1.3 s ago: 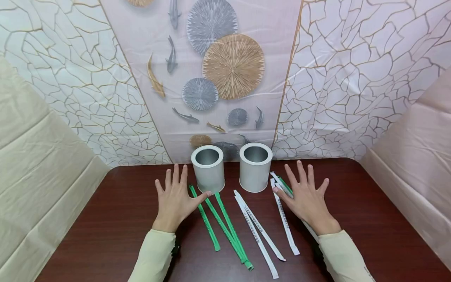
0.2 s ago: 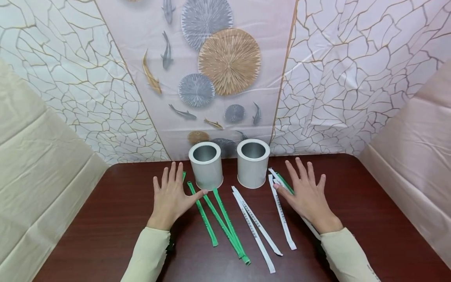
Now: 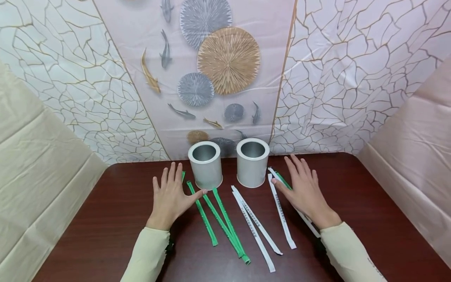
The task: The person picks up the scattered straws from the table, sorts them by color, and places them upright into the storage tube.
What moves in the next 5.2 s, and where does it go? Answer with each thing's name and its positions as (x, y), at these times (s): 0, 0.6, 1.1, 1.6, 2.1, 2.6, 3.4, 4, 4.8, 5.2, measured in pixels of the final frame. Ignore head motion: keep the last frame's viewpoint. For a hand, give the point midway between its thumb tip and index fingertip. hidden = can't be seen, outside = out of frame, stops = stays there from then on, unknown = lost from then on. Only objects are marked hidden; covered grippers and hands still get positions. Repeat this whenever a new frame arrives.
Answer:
green wrapped straw: (183, 177) (183, 177) (183, 177) (183, 177) (176, 203) (176, 205) (183, 154) (223, 116) (259, 129) (258, 133)
left hand: (197, 176) (199, 178) (197, 178) (186, 184) (182, 201) (180, 205) (191, 154) (229, 122) (260, 135) (259, 138)
right hand: (283, 167) (264, 149) (250, 144) (249, 146) unknown

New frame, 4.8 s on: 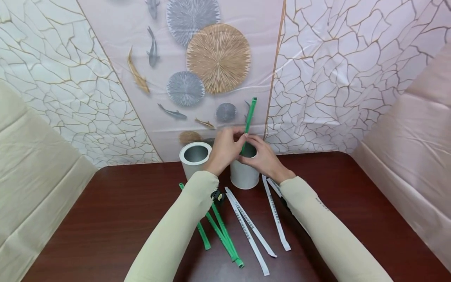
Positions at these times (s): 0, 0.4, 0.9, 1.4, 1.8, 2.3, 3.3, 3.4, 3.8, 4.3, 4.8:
green wrapped straw: (247, 128) (246, 132) (239, 134) stops
green wrapped straw: (199, 227) (199, 227) (199, 227) (199, 227) (193, 213) (184, 219) (217, 116) (227, 113) (248, 131) (256, 153) (256, 153)
left hand: (252, 134) (252, 138) (247, 134) (198, 176) (194, 203) (190, 210) (225, 116) (233, 113) (254, 133) (253, 143) (209, 178)

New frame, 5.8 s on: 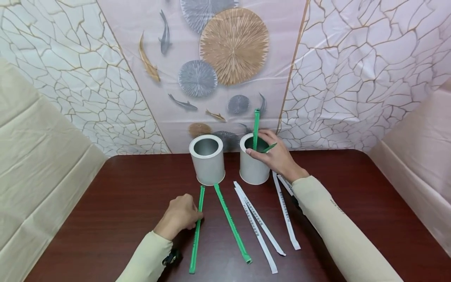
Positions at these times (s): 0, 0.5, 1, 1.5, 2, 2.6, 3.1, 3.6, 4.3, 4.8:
green wrapped straw: (197, 229) (193, 229) (201, 228) (196, 224) (211, 153) (247, 112) (253, 133) stops
green wrapped straw: (232, 223) (232, 223) (232, 223) (232, 223) (232, 223) (232, 223) (232, 223) (232, 223) (217, 228) (221, 186)
left hand: (202, 217) (199, 213) (205, 217) (204, 209) (222, 145) (251, 107) (247, 135) (228, 183) (224, 211) (226, 172)

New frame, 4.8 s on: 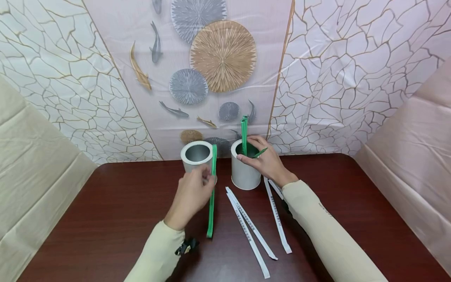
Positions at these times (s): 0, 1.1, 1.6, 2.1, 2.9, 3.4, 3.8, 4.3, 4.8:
green wrapped straw: (212, 191) (238, 140) (239, 142) (249, 137) (256, 138) stops
white wrapped straw with bent end: hidden hidden hidden hidden hidden (294, 213) (294, 213) (294, 213) (282, 197)
left hand: (218, 177) (244, 140) (245, 146) (255, 140) (215, 134) (209, 147) (213, 149) stops
right hand: (246, 148) (244, 147) (245, 147) (246, 148) (245, 147) (248, 146) (268, 154) (290, 189) (289, 203)

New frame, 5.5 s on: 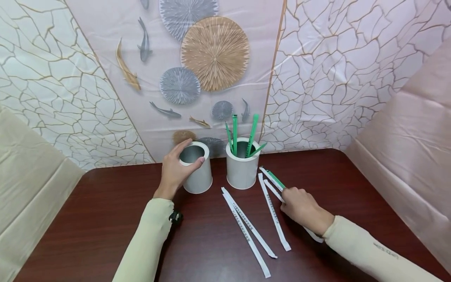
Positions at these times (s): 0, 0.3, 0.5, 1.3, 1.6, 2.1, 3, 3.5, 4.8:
white wrapped straw with bent end: (288, 208) (292, 214) (291, 219) (254, 130) (224, 107) (194, 134) (196, 143) stops
white wrapped straw: (273, 212) (273, 212) (273, 212) (273, 212) (273, 212) (273, 212) (273, 212) (268, 214) (273, 160)
right hand: (291, 205) (292, 207) (292, 210) (256, 128) (227, 108) (199, 135) (255, 168) (269, 202) (273, 153)

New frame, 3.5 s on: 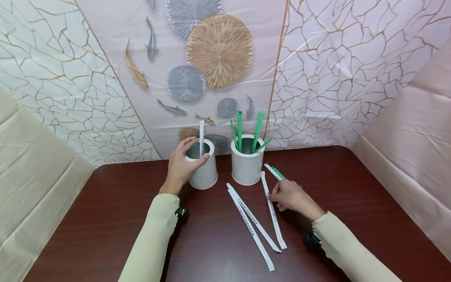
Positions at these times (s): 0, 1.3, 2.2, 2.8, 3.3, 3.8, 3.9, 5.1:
white wrapped straw: (272, 210) (277, 156) (188, 130) (182, 146) stops
white wrapped straw: (253, 219) (253, 219) (253, 219) (253, 219) (253, 219) (256, 216) (256, 216) (214, 106)
right hand: (274, 198) (277, 149) (194, 134) (211, 144) (254, 198) (256, 209) (257, 210) (215, 112)

